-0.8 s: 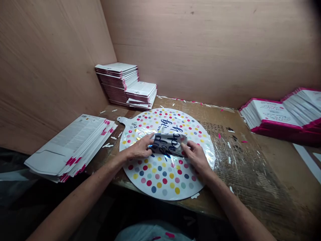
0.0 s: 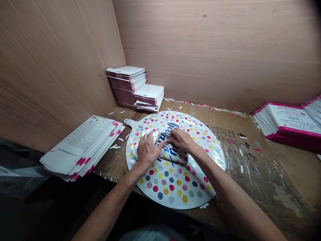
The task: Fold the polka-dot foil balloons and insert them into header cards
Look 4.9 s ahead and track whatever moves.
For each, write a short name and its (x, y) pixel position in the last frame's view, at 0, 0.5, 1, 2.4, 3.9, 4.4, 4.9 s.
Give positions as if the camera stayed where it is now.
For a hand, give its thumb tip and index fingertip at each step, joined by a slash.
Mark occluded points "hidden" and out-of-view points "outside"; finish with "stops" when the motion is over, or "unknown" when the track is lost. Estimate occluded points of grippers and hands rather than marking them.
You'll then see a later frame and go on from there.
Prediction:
polka-dot foil birthday balloon: (171, 147) (177, 170) (194, 175) (180, 178) (182, 197) hidden hidden
white and pink header card sleeve: (79, 143) (77, 146) hidden (171, 134) (172, 146) (178, 156) (189, 159)
left hand: (162, 141)/(155, 134) (110, 142)/(105, 138) unknown
right hand: (168, 139)/(170, 138) (172, 156)/(180, 162) (193, 159)/(197, 165) (182, 156)/(184, 162) (182, 189)/(172, 179) (178, 181)/(170, 174) (185, 182)/(175, 176)

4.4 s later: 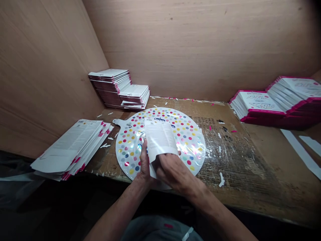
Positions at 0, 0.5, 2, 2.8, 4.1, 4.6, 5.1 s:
polka-dot foil birthday balloon: (163, 137) (163, 137) (163, 137) (163, 137) (163, 137) (163, 137) (163, 144)
white and pink header card sleeve: (160, 143) (168, 144) (190, 167) (187, 154) (110, 72) stops
left hand: (147, 137)/(167, 138) (158, 140)/(175, 147) (193, 187)/(189, 179) (184, 165)/(179, 162) (116, 107)/(113, 110) (125, 150)/(124, 157) (121, 149)/(122, 152)
right hand: (162, 165)/(156, 160) (170, 165)/(162, 162) (201, 204)/(196, 194) (198, 181)/(195, 175) (164, 148)/(160, 145) unknown

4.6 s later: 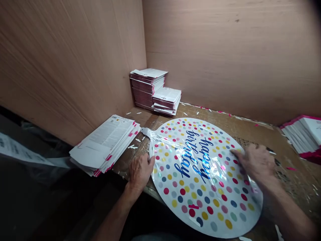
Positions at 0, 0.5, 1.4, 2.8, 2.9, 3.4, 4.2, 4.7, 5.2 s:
polka-dot foil birthday balloon: (200, 166) (204, 164) (202, 166) (237, 155) (233, 146) (218, 141) (223, 151) (203, 174) (180, 160)
left hand: (153, 157)/(150, 163) (153, 155)/(151, 158) (198, 172)/(192, 151) (205, 158)/(199, 158) (199, 151)/(193, 153) (198, 140)/(195, 126) (204, 137)/(194, 130) (188, 177)/(197, 176) (161, 168)/(160, 171)

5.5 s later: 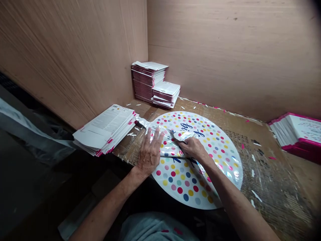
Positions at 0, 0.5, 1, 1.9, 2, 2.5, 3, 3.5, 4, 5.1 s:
polka-dot foil birthday balloon: (171, 144) (174, 140) (175, 139) (172, 149) (177, 160) (194, 172) (207, 177) (175, 166) (176, 168) (186, 160)
white and pink header card sleeve: (105, 127) (105, 127) (105, 127) (105, 127) (105, 127) (111, 124) (166, 138) (170, 135) (169, 136) (182, 127)
left hand: (157, 149)/(161, 135) (165, 143)/(172, 141) (163, 149)/(166, 146) (166, 139)/(158, 133) (171, 141)/(169, 135) (119, 128)/(114, 134) (165, 142)/(161, 139) (160, 142)/(160, 145) (159, 143)/(159, 142) (174, 143)/(172, 147)
right hand: (179, 142)/(185, 151) (171, 155)/(166, 153) (189, 143)/(186, 147) (171, 140)/(171, 136) (171, 148)/(171, 144) (190, 155)/(196, 161) (206, 162)/(209, 167) (175, 152)/(176, 154) (176, 155)/(177, 155) (189, 144)/(190, 149)

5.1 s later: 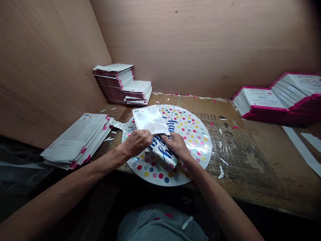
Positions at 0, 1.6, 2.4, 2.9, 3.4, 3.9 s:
white and pink header card sleeve: (150, 121) (160, 132) (184, 156) (186, 157) (182, 157) (192, 159)
left hand: (147, 137)/(147, 141) (150, 133)/(174, 137) (180, 157)/(183, 148) (182, 158)/(185, 149) (180, 196)/(179, 179) (178, 168)/(168, 158)
right hand: (163, 135)/(166, 140) (161, 162)/(155, 145) (187, 171)/(185, 170) (201, 196)/(206, 196) (194, 186)/(190, 180) (202, 186)/(198, 178)

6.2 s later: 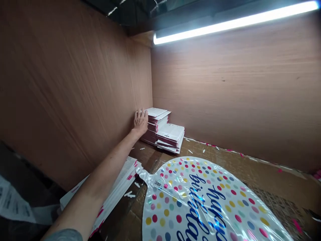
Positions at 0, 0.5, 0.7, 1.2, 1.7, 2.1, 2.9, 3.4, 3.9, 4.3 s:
polka-dot foil birthday balloon: (206, 208) (206, 208) (220, 234) (222, 233) (219, 235) (219, 235) (211, 228) (220, 238) outside outside
left hand: (150, 126)/(149, 114) (146, 130)/(148, 128) (148, 196)/(142, 200) (150, 195)/(150, 197) (155, 181)/(156, 185) (156, 180)/(154, 182) (208, 238)/(203, 224) (218, 217)/(206, 198) outside outside/(223, 227)

